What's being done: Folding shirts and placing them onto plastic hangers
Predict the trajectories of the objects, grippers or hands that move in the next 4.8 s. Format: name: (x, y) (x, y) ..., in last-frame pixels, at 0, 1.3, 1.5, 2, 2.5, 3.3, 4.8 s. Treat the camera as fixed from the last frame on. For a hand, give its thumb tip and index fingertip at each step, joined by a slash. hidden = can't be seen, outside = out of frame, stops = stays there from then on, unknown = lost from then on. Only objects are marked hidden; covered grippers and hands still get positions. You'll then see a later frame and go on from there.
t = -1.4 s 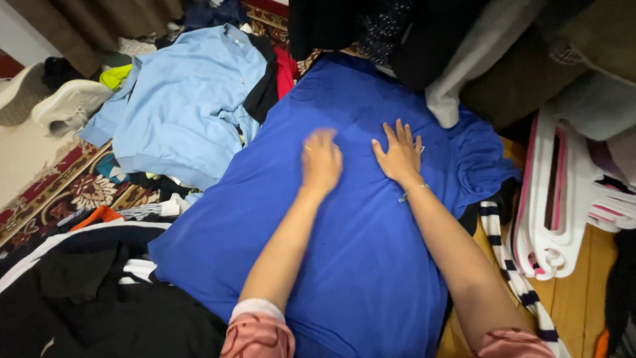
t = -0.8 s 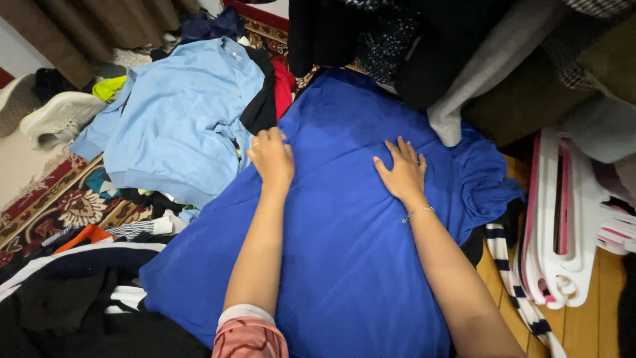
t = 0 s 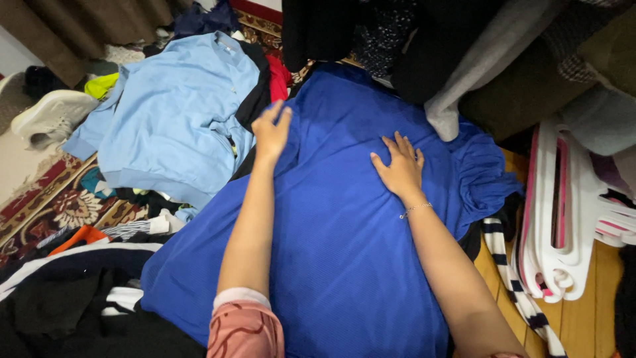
royal blue T-shirt: (338, 214) (339, 218) (336, 215) (327, 217) (337, 207) (301, 159) (301, 159)
left hand: (289, 110)/(282, 100) (260, 123)/(250, 117) (247, 155)/(243, 157) (195, 232)/(183, 235) (137, 256)/(141, 247) (258, 250)/(254, 236) outside
right hand: (372, 155)/(384, 140) (376, 159)/(385, 144) (395, 146)/(392, 143) (364, 313)/(361, 304) outside outside/(420, 340) outside

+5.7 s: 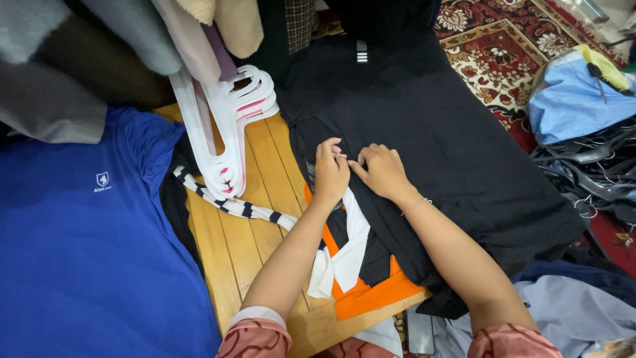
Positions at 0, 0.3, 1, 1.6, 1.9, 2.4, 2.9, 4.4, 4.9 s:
plain black T-shirt with tag: (427, 149) (427, 149) (431, 151) (429, 152) (419, 158) (389, 179) (369, 189) (369, 190) (368, 198)
left hand: (339, 157)/(341, 142) (342, 158)/(342, 143) (349, 149)/(352, 152) (347, 154)/(349, 166) (335, 152)/(343, 153) (283, 191)/(290, 191) (238, 194)/(248, 189) (239, 222)/(241, 219) (242, 212)/(252, 226)
right hand: (353, 165)/(363, 166) (354, 161)/(359, 160) (377, 151)/(378, 158) (354, 183)/(361, 184) (395, 131)/(396, 142) (416, 138)/(435, 126) (419, 126)/(416, 128) (461, 188)/(455, 183) (445, 200)/(439, 195)

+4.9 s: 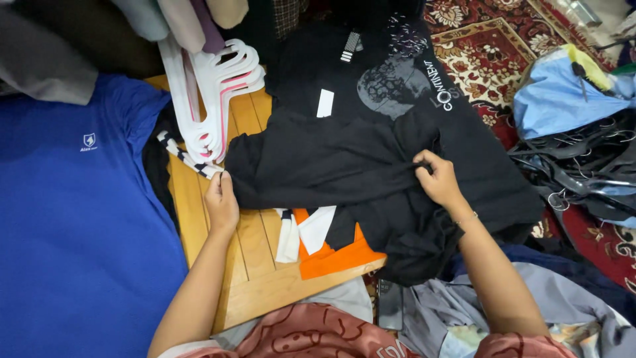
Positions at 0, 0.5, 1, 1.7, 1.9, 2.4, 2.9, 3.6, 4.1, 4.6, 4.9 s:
plain black T-shirt with tag: (348, 167) (342, 172) (345, 169) (289, 139) (228, 115) (243, 213) (240, 240) (238, 249) stops
left hand: (226, 171)/(235, 185) (220, 170)/(228, 187) (253, 184)/(243, 179) (128, 144)/(106, 135) (3, 122)/outside (120, 306)/(129, 286) (120, 345)/(108, 350) (170, 214)/(160, 207) (180, 150)/(166, 138) (192, 152)/(187, 142) (191, 154)/(185, 143)
right hand: (420, 171)/(415, 166) (417, 171)/(413, 165) (410, 166)/(415, 165) (402, 95)/(387, 73) (372, 70)/(349, 41) (352, 211)/(339, 207) (352, 262)/(343, 229) (287, 180)/(289, 174) (234, 137)/(237, 130) (229, 147)/(240, 155) (249, 152)/(253, 156)

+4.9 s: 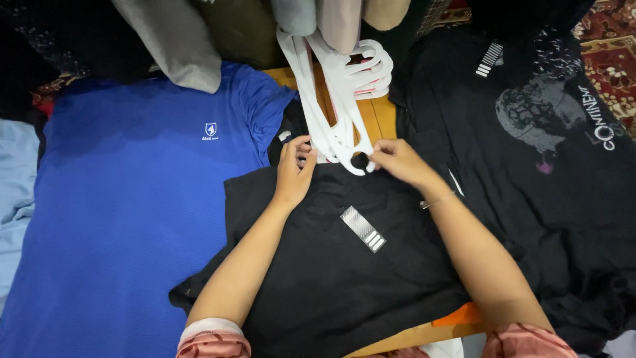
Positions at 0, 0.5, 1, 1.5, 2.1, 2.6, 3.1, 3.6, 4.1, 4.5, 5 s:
plain black T-shirt with tag: (346, 259) (346, 259) (346, 259) (346, 259) (346, 259) (359, 267) (356, 276) (354, 280) stops
white plastic hanger: (340, 97) (338, 99) (346, 118) (369, 117) (388, 126) (415, 152) (419, 172) (414, 185) (391, 188) (391, 187) (355, 195)
left hand: (314, 152)/(309, 139) (320, 157)/(318, 134) (321, 157)/(317, 132) (320, 157)/(317, 133) (317, 183)/(316, 176) (289, 216)/(291, 207) (284, 216)/(293, 207) (288, 219)/(295, 209) (297, 219)/(304, 207) (307, 227)/(309, 208) (315, 216)/(306, 196)
right hand: (371, 158)/(373, 163) (372, 144)/(367, 138) (376, 177)/(377, 175) (416, 151)/(413, 133) (440, 181)/(442, 131) (470, 200)/(463, 146) (471, 214)/(458, 161) (468, 224)/(448, 174) (434, 227)/(428, 181) (437, 226)/(424, 180) (387, 241)/(375, 186)

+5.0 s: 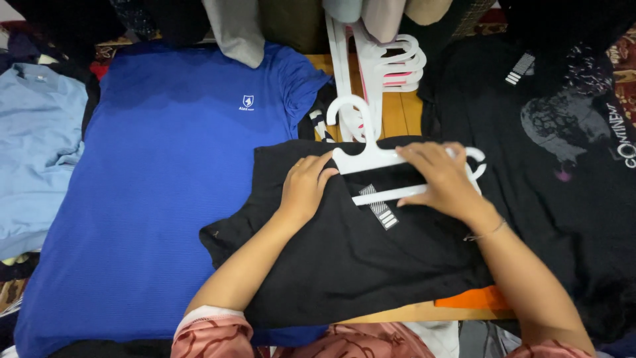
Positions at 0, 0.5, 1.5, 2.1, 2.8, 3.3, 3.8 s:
plain black T-shirt with tag: (366, 237) (365, 235) (360, 231) (350, 232) (353, 232) stops
white plastic hanger: (376, 161) (373, 168) (359, 167) (344, 161) (345, 163) (347, 163) (341, 161)
left hand: (339, 171)/(333, 153) (327, 174)/(333, 154) (331, 185)/(327, 152) (320, 181)/(309, 151) stops
right hand: (400, 205)/(398, 150) (392, 213)/(397, 163) (377, 206)/(385, 163) (385, 230)/(383, 198) (407, 162)/(414, 150) (413, 195)/(413, 181) (434, 187)/(431, 184)

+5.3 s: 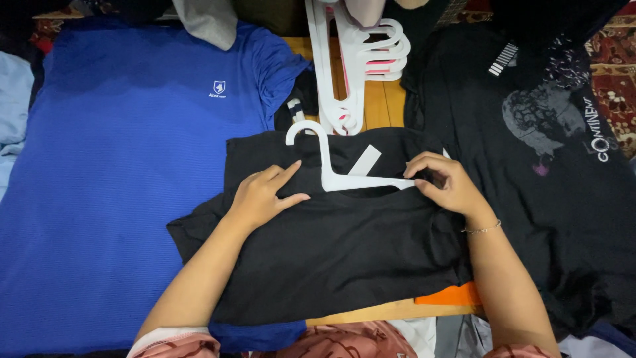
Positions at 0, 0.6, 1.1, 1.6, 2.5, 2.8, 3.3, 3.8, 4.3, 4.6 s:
plain black T-shirt with tag: (336, 234) (338, 232) (335, 235) (334, 237) (365, 239) (363, 240) (355, 241) (347, 240) (347, 233) (348, 233)
white plastic hanger: (333, 182) (330, 180) (331, 183) (337, 187) (335, 182) (336, 181) (337, 182) (339, 181) (348, 172) (347, 168)
left hand: (304, 196)/(299, 163) (303, 194)/(297, 161) (306, 196)/(299, 164) (312, 199)/(304, 165) (311, 196)/(300, 164) (312, 196)/(300, 164) (312, 196)/(302, 162) (315, 197)/(306, 162) (294, 186)/(289, 160) (289, 190)/(286, 147)
right hand: (412, 181)/(407, 177) (422, 182)/(426, 179) (398, 182)/(404, 184) (388, 188)/(393, 185) (585, 197)/(591, 187) (581, 234)/(580, 226) (398, 224)/(399, 176) (374, 222)/(373, 177) (394, 223)/(399, 163) (401, 213)/(410, 161)

